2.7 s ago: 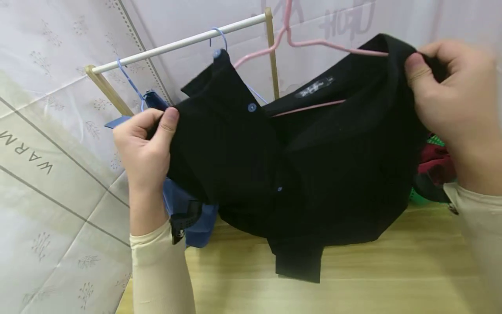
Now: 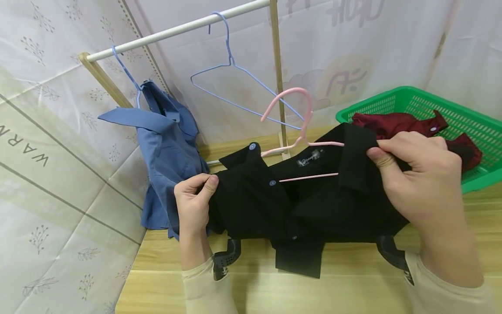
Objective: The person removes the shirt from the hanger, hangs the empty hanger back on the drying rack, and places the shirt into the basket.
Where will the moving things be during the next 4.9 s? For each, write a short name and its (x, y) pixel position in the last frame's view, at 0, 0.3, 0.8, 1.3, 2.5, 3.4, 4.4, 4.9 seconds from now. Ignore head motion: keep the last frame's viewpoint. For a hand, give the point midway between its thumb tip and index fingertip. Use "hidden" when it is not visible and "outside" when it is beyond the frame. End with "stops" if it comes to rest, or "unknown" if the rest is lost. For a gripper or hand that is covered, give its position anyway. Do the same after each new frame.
black shirt: (306, 202) (305, 205) (308, 205) (312, 207) (305, 197) (306, 197) (314, 200) (315, 195)
pink hanger: (304, 155) (311, 157) (312, 159) (320, 159) (297, 152) (300, 152) (315, 157) (336, 151)
right hand: (378, 147) (365, 150) unknown

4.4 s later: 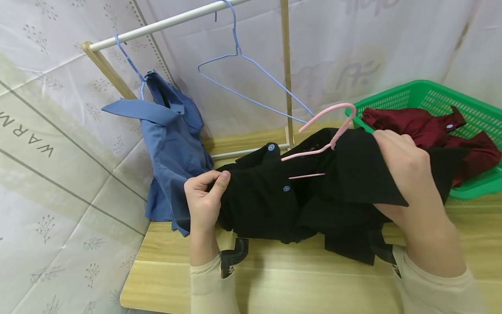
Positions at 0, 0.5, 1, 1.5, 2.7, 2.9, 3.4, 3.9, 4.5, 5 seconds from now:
black shirt: (322, 201) (323, 196) (342, 193) (327, 208) (311, 215) (311, 215) (312, 215) (314, 215) (318, 208) (319, 211)
pink hanger: (324, 155) (347, 150) (414, 127) (331, 160) (296, 180) (290, 180) (278, 177) (259, 176) (248, 164) (256, 165)
left hand: (236, 180) (227, 172) (243, 185) (218, 172) (267, 191) (259, 190) (242, 189) (222, 189) (207, 186) (211, 185)
right hand: (372, 151) (396, 146) (448, 134) (388, 150) (329, 169) (331, 167) (342, 163) (361, 157) (395, 138) (418, 130)

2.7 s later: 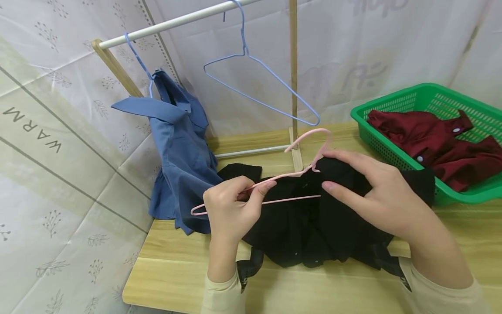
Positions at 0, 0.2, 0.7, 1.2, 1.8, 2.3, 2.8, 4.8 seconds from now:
pink hanger: (302, 181) (296, 181) (284, 177) (266, 176) (254, 164) (263, 165) (275, 173) hidden
left hand: (273, 191) (265, 191) (248, 189) (229, 188) (213, 185) (218, 184) (229, 188) unknown
right hand: (336, 171) (338, 169) (349, 165) (368, 159) (402, 141) (426, 134) (439, 132) unknown

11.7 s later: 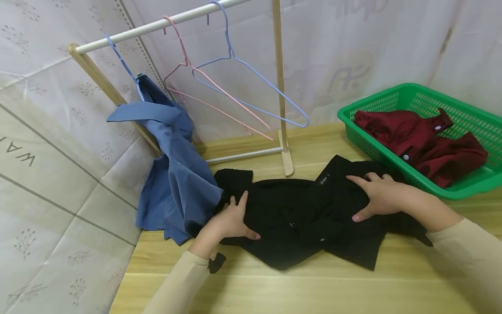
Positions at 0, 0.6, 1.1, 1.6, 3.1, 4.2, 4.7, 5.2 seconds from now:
black shirt: (310, 214) (303, 218) (306, 219) (307, 219) (326, 214) (448, 131) (439, 135) (445, 149)
left hand: (262, 212) (284, 208) (295, 205) (272, 202) (330, 196) (439, 122) (430, 143) unknown
right hand: (359, 197) (334, 202) (330, 207) (355, 213) (344, 187) (440, 108) (428, 142) unknown

